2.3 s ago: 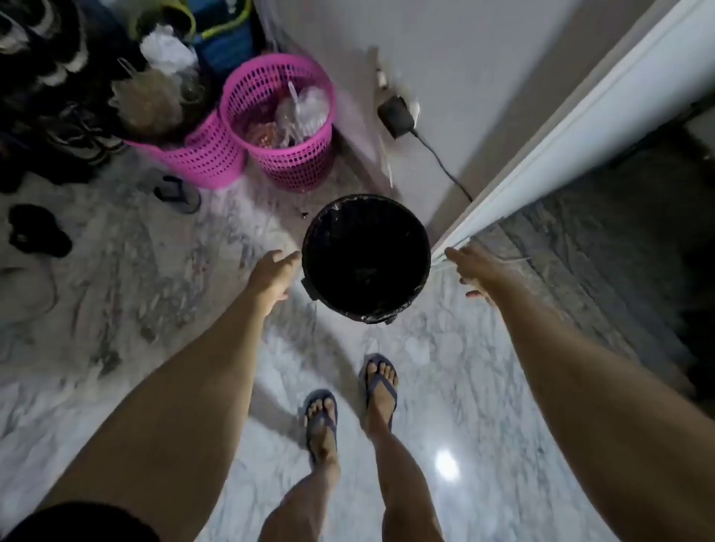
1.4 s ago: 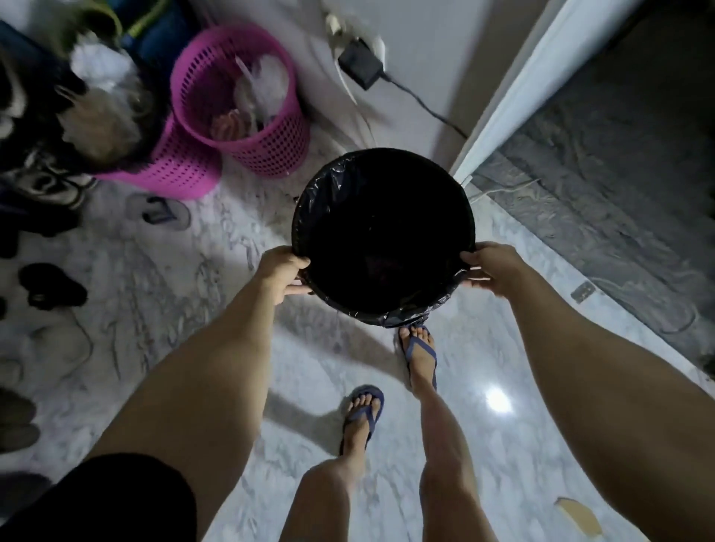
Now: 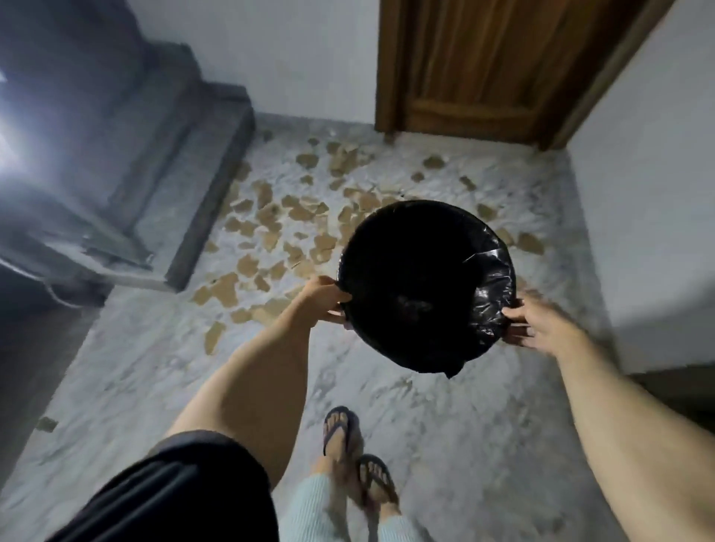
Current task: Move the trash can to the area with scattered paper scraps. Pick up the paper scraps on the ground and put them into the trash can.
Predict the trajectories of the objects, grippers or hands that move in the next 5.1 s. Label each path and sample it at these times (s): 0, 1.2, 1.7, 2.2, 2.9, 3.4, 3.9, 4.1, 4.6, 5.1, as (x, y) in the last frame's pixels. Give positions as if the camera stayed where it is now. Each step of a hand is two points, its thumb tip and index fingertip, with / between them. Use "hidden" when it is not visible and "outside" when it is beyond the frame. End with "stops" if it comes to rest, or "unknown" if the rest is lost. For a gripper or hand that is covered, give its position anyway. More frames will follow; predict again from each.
pink trash can with black liner: (427, 286) (562, 373) (552, 380) (551, 382) (533, 371) stops
bunch of torn cardboard scraps: hidden (467, 311) (467, 311) (467, 311) (467, 311) (458, 321) (442, 308) (440, 311) (434, 314) (405, 323)
bunch of cardboard scraps with black figure print: hidden hidden hidden (511, 324) (511, 324) (503, 326) (475, 320) (466, 318) (462, 315) (440, 312)
left hand: (345, 301)/(349, 300) (542, 318)/(542, 318) (537, 328)/(540, 325) (544, 328)/(534, 319) (468, 310)/(463, 300) (457, 326)/(463, 309) (448, 313)/(445, 304) (438, 310)/(441, 301) (438, 312)/(433, 299) (409, 320)/(407, 314)
right hand: (501, 317)/(500, 307) (621, 404)/(620, 405) (598, 414)/(600, 414) (606, 403)/(617, 415) (498, 321)/(504, 314) (496, 330)/(513, 322) (470, 318)/(487, 312) (462, 319)/(480, 305) (461, 318)/(473, 295) (440, 317)/(445, 291)

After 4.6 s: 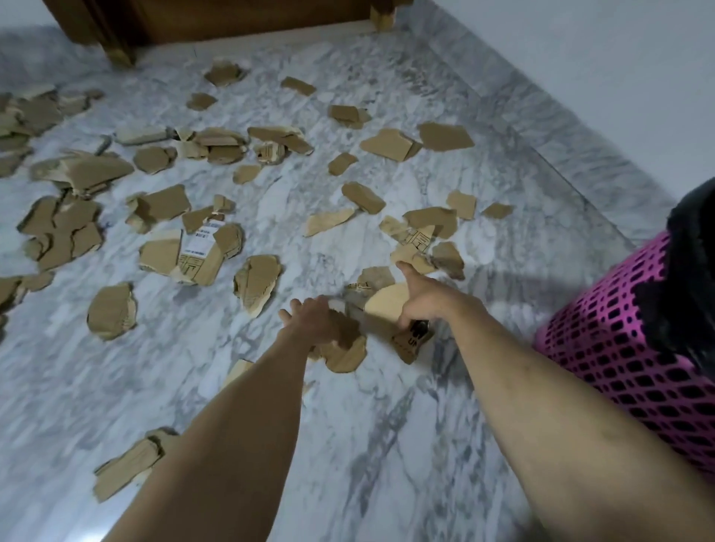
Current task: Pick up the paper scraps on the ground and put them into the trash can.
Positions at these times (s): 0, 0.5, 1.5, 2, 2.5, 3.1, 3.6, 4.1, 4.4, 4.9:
bunch of torn cardboard scraps: (338, 344) (275, 411) (176, 475) (231, 395) (240, 380) (278, 302) (298, 289) (307, 276) (335, 240) (367, 243)
bunch of cardboard scraps with black figure print: (399, 318) (346, 338) (283, 370) (298, 383) (297, 387) (367, 338) (370, 331) (405, 272) (401, 275) (435, 267)
left hand: (342, 338)/(321, 312) (279, 400)/(270, 385) (171, 482)/(137, 453) (239, 404)/(232, 388) (253, 377)/(247, 361) (279, 275)/(251, 264) (290, 285)/(284, 260) (307, 279)/(307, 245) (340, 248)/(339, 206) (378, 247)/(379, 221)
right hand: (402, 327)/(401, 261) (352, 352)/(334, 282) (280, 380)/(280, 319) (293, 384)/(282, 348) (294, 376)/(278, 344) (381, 327)/(382, 305) (374, 327)/(390, 304) (402, 278)/(419, 251) (391, 274)/(423, 257) (424, 262)/(467, 251)

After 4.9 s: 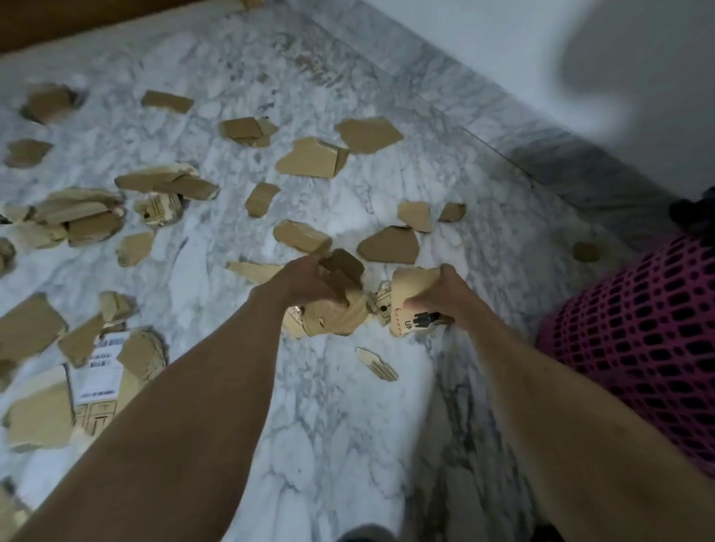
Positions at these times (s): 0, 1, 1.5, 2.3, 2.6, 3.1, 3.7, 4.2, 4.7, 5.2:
bunch of torn cardboard scraps: (330, 300) (277, 302) (285, 303) (316, 263) (319, 262) (330, 263) (385, 223) (404, 220) (405, 221) (401, 239)
bunch of cardboard scraps with black figure print: (413, 302) (372, 283) (391, 273) (423, 276) (427, 239) (410, 231) (442, 228) (536, 236) (521, 244) (466, 258)
left hand: (348, 308)/(334, 267) (292, 309)/(265, 277) (302, 302)/(287, 280) (336, 268)/(319, 248) (333, 267)/(313, 248) (343, 267)/(328, 236) (402, 211)/(380, 204) (417, 207)/(390, 199) (416, 212)/(389, 200) (410, 231)/(390, 222)
right hand: (403, 304)/(440, 271) (363, 255)/(375, 238) (392, 282)/(398, 236) (413, 277)/(426, 242) (414, 240)/(440, 218) (400, 233)/(425, 204) (430, 224)/(473, 205) (535, 226)/(595, 248) (514, 236)/(531, 250) (454, 252)/(488, 249)

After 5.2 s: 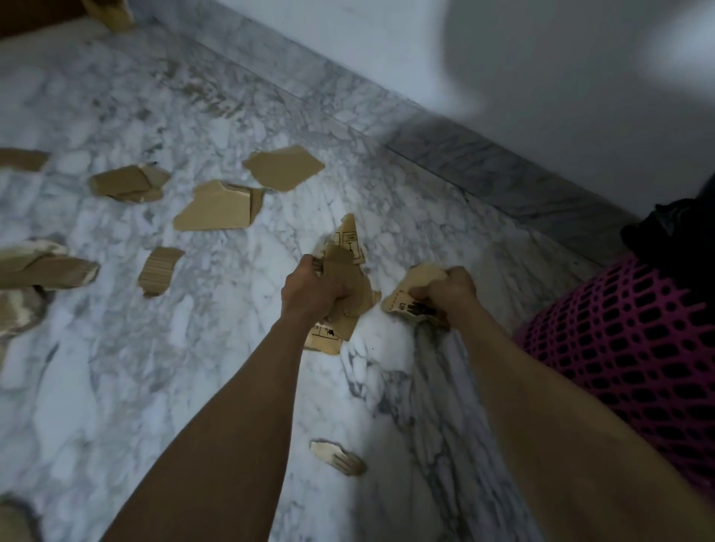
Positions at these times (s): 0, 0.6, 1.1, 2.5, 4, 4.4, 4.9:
bunch of torn cardboard scraps: (341, 291) (239, 376) (195, 441) (175, 262) (252, 206) (223, 201) (181, 237)
bunch of cardboard scraps with black figure print: (417, 295) (345, 451) (326, 462) (226, 207) (271, 260) (272, 236) (291, 180)
left hand: (350, 281)/(325, 273) (245, 368)/(242, 348) (210, 430)/(193, 406) (179, 248)/(156, 258) (241, 224)/(241, 196) (232, 209)/(229, 184) (182, 244)/(192, 224)
right hand: (403, 292)/(437, 279) (339, 470)/(331, 404) (318, 482)/(319, 422) (216, 207)/(217, 185) (272, 265)/(261, 239) (282, 246)/(275, 228) (290, 183)/(274, 133)

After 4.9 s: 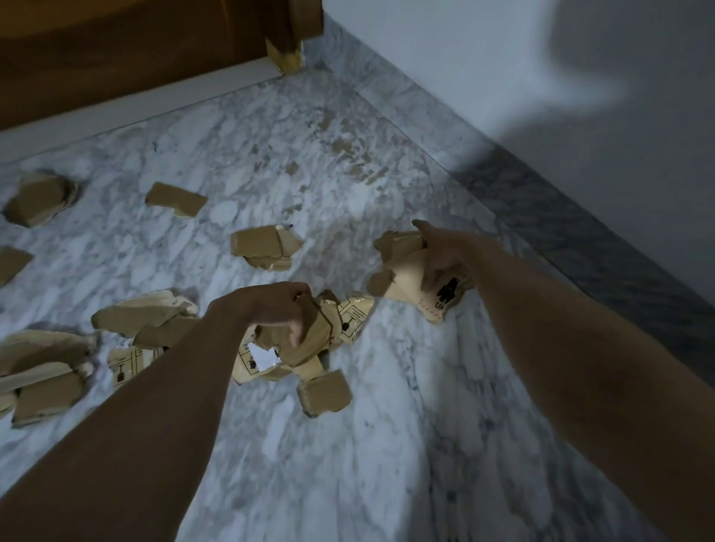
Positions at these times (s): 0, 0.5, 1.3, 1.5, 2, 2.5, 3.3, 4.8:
bunch of torn cardboard scraps: (299, 333) (292, 333) (212, 406) (223, 393) (158, 349) (162, 394) (141, 333) (72, 382)
bunch of cardboard scraps with black figure print: (422, 283) (419, 285) (317, 418) (310, 416) (306, 317) (288, 376) (255, 264) (233, 320)
left hand: (299, 346)/(312, 316) (298, 338)/(305, 323) (207, 403)/(222, 384) (193, 376)/(204, 364) (172, 347)/(171, 332) (168, 397)/(182, 373) (147, 325)/(130, 309) (81, 381)/(83, 369)
right hand: (422, 292)/(415, 222) (415, 298)/(434, 246) (318, 435)/(320, 371) (316, 430)/(314, 371) (297, 335)/(315, 293) (276, 389)/(295, 336) (242, 272)/(260, 210) (218, 338)/(228, 301)

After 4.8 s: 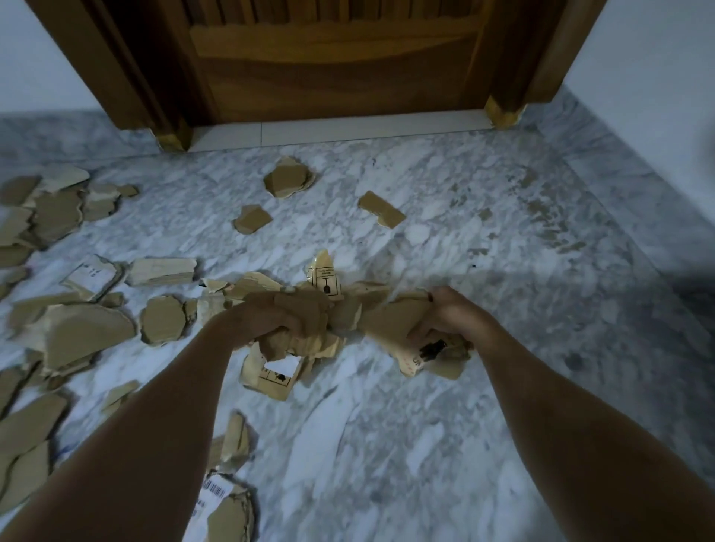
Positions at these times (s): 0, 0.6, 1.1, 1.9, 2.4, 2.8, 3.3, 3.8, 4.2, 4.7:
bunch of torn cardboard scraps: (296, 330) (282, 378) (273, 303) (300, 336) (289, 338) (232, 313) (250, 334) (206, 394) (190, 379) (196, 375)
bunch of cardboard scraps with black figure print: (416, 333) (368, 326) (430, 317) (390, 362) (387, 364) (370, 328) (325, 322) (267, 314) (294, 323) (293, 336)
left hand: (307, 332)/(301, 322) (287, 384)/(261, 320) (289, 315)/(281, 307) (310, 345)/(287, 314) (304, 347)/(295, 317) (241, 314)/(234, 300) (258, 338)/(256, 315) (214, 399)/(233, 380) (193, 390)/(204, 355) (201, 388)/(206, 328)
right hand: (405, 344)/(411, 314) (366, 337)/(365, 290) (419, 318)/(436, 299) (375, 367)/(406, 346) (372, 370)/(399, 349) (356, 328)/(379, 319) (305, 328)/(345, 297) (263, 330)/(263, 276) (279, 333)/(280, 271) (282, 349)/(269, 293)

